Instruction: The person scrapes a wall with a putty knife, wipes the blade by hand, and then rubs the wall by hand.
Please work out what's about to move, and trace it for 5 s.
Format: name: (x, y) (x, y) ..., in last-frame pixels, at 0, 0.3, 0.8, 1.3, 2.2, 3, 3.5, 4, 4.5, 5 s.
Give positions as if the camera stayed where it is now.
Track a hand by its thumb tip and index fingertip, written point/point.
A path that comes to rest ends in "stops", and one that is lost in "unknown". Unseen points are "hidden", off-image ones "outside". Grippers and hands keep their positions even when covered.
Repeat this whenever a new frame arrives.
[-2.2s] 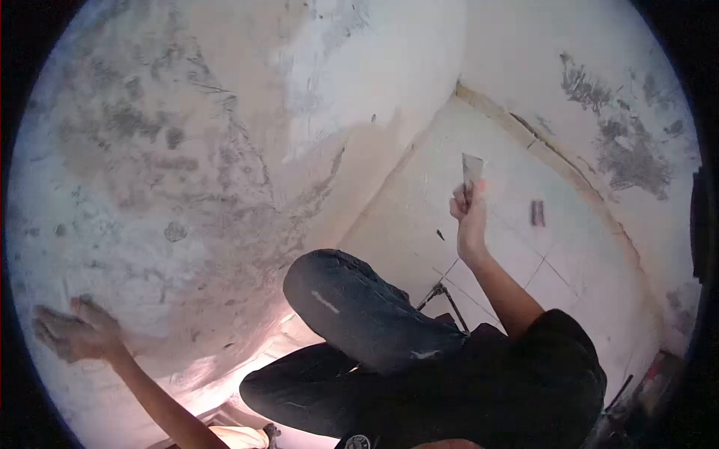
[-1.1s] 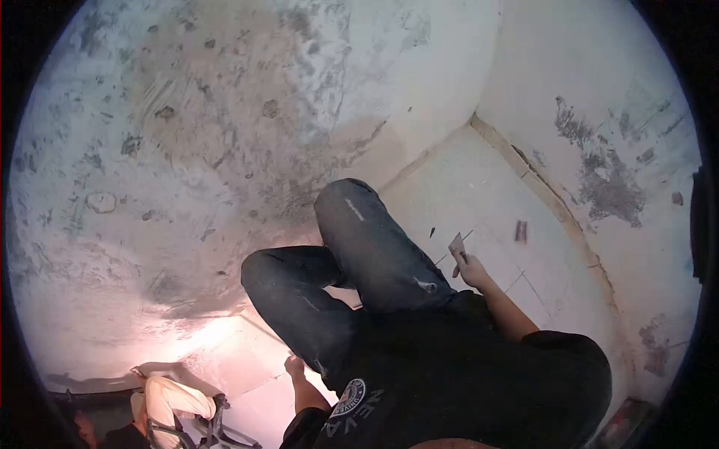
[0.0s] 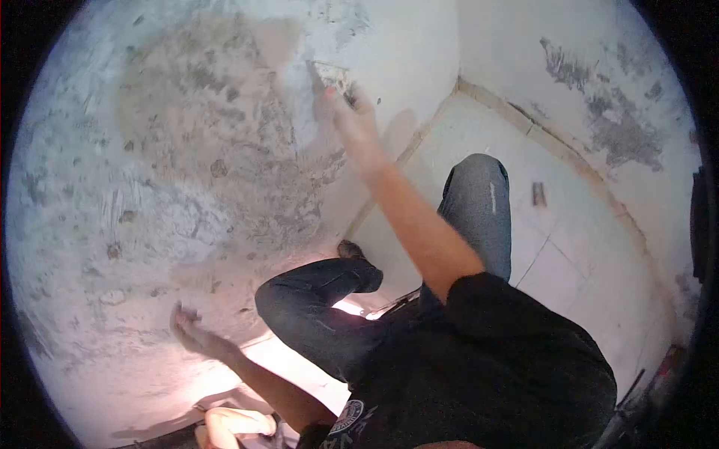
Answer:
worn metal putty knife: (339, 86) (338, 103) (335, 102) (342, 107) (337, 114) (344, 102) (344, 92) (347, 101) (350, 109) (352, 118)
left hand: (180, 315)/(178, 304) (328, 121)/(323, 117) (331, 86)/(332, 101) (342, 97)/(336, 107) (330, 109)/(329, 114) (335, 96)/(334, 102) (335, 88)/(336, 97) (340, 87)/(342, 105) (343, 102)/(340, 114) (352, 110)/(347, 117)
right hand: (327, 85)/(337, 78) (332, 102)/(336, 93) (348, 117)/(343, 113) (354, 114)/(340, 119) (351, 117)/(343, 125) (356, 102)/(347, 112) (359, 86)/(349, 98) (360, 96)/(349, 111) (364, 110)/(350, 124) (362, 118)/(347, 132)

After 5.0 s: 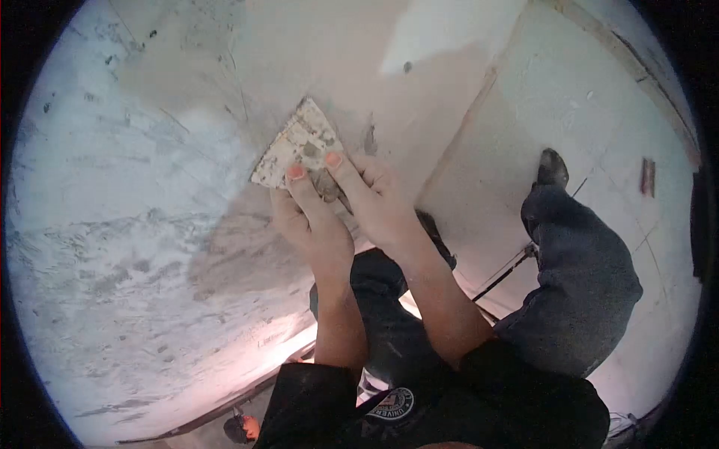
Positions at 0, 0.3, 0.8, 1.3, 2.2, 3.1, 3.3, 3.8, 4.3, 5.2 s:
worn metal putty knife: (311, 156) (312, 145) (318, 134) (304, 116) (391, 82) (285, 318) (293, 325) (306, 305) (309, 273) (265, 150)
left hand: (293, 162)/(305, 151) (294, 149)/(310, 142) (294, 141)/(314, 140) (287, 124)/(311, 121) (261, 190)/(298, 186) (249, 306)/(261, 288) (251, 305)/(260, 300) (269, 288)/(280, 281) (278, 284)/(303, 279) (107, 324)/(97, 338)
right hand: (331, 148)/(318, 172) (331, 143)/(328, 169) (337, 132)/(336, 161) (326, 117)/(327, 142) (404, 104)/(378, 96) (297, 329)/(288, 321) (312, 334)/(311, 326) (325, 315)/(333, 313) (328, 283)/(332, 267) (259, 172)/(285, 107)

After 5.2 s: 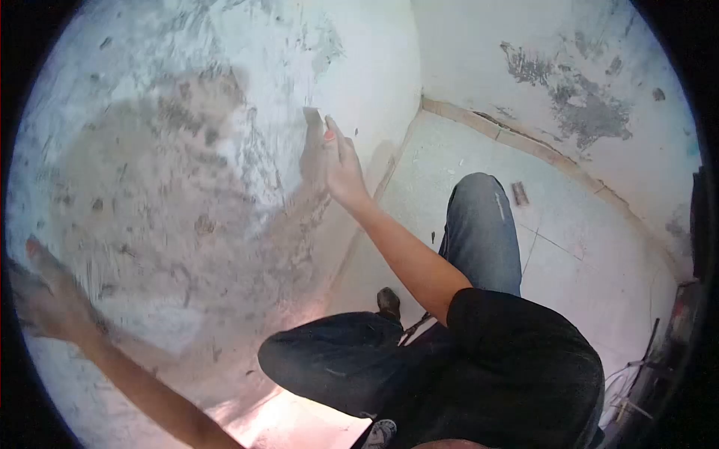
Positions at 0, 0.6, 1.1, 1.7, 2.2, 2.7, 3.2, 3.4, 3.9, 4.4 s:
worn metal putty knife: (320, 137) (313, 127) (314, 125) (313, 126) (314, 126) (315, 121) (315, 112) (312, 121) (319, 115) (321, 104)
right hand: (326, 138)/(333, 122) (302, 136)/(320, 101) (297, 135)/(328, 99) (300, 136)/(328, 100) (301, 133)/(330, 99) (303, 131)/(329, 98) (301, 127)/(328, 93) (299, 134)/(322, 101) (304, 126)/(328, 95) (307, 116)/(331, 90)

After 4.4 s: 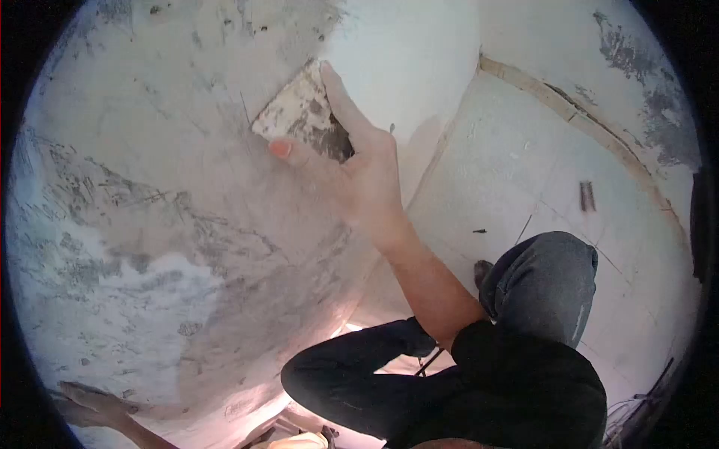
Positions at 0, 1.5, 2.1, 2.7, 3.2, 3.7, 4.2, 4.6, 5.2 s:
worn metal putty knife: (311, 125) (300, 184) (307, 161) (305, 162) (302, 164) (299, 165) (304, 162) (304, 150) (312, 141)
right hand: (286, 159)/(330, 89) (274, 198)/(322, 118) (283, 185)/(326, 110) (272, 183)/(323, 105) (280, 191)/(329, 112) (268, 185)/(326, 100) (274, 189)/(323, 110) (272, 179)/(330, 97) (283, 167)/(342, 88)

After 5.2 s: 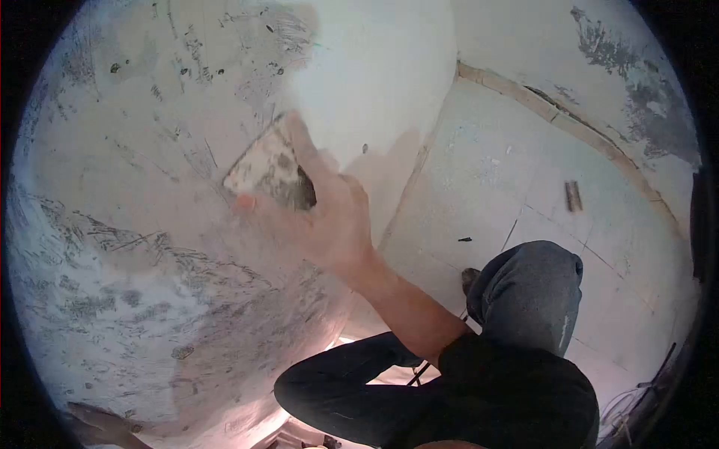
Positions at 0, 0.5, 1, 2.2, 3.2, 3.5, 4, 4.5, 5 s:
worn metal putty knife: (279, 175) (279, 166) (274, 158) (339, 298) (353, 393) (375, 366) (349, 352) (360, 355) (348, 377)
right hand: (253, 202)/(306, 119) (251, 194)/(298, 116) (247, 192)/(301, 113) (325, 300)/(325, 277) (304, 397)/(286, 353) (337, 304)/(357, 265) (398, 301)/(330, 310) (412, 298)/(341, 307) (345, 341)/(334, 315)

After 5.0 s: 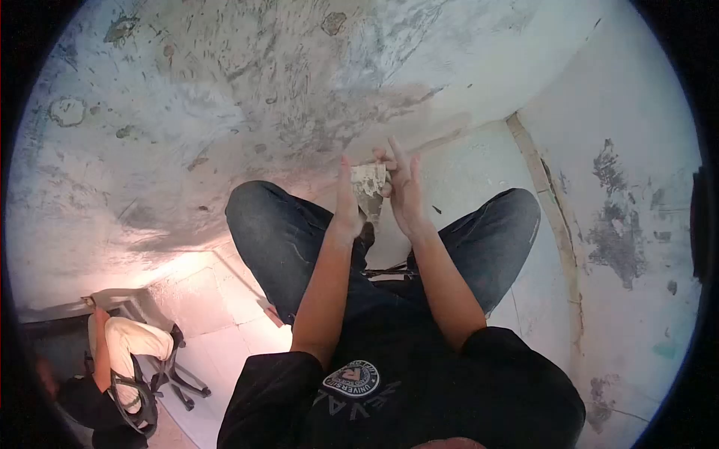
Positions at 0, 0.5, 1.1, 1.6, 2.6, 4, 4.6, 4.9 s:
worn metal putty knife: (370, 195) (358, 201) (405, 225) (429, 232) (407, 187) (473, 54) stops
left hand: (343, 153)/(385, 156) (308, 158)/(384, 147) (431, 314)/(407, 140) (456, 320)/(423, 147) (374, 170)/(401, 128) outside outside outside
right hand: (411, 154)/(390, 143) (384, 173)/(386, 144) (434, 191)/(425, 158) (463, 197)/(453, 175) (404, 262)/(423, 244) (461, 62)/(485, 57) (457, 54)/(482, 54) (459, 57)/(480, 51)

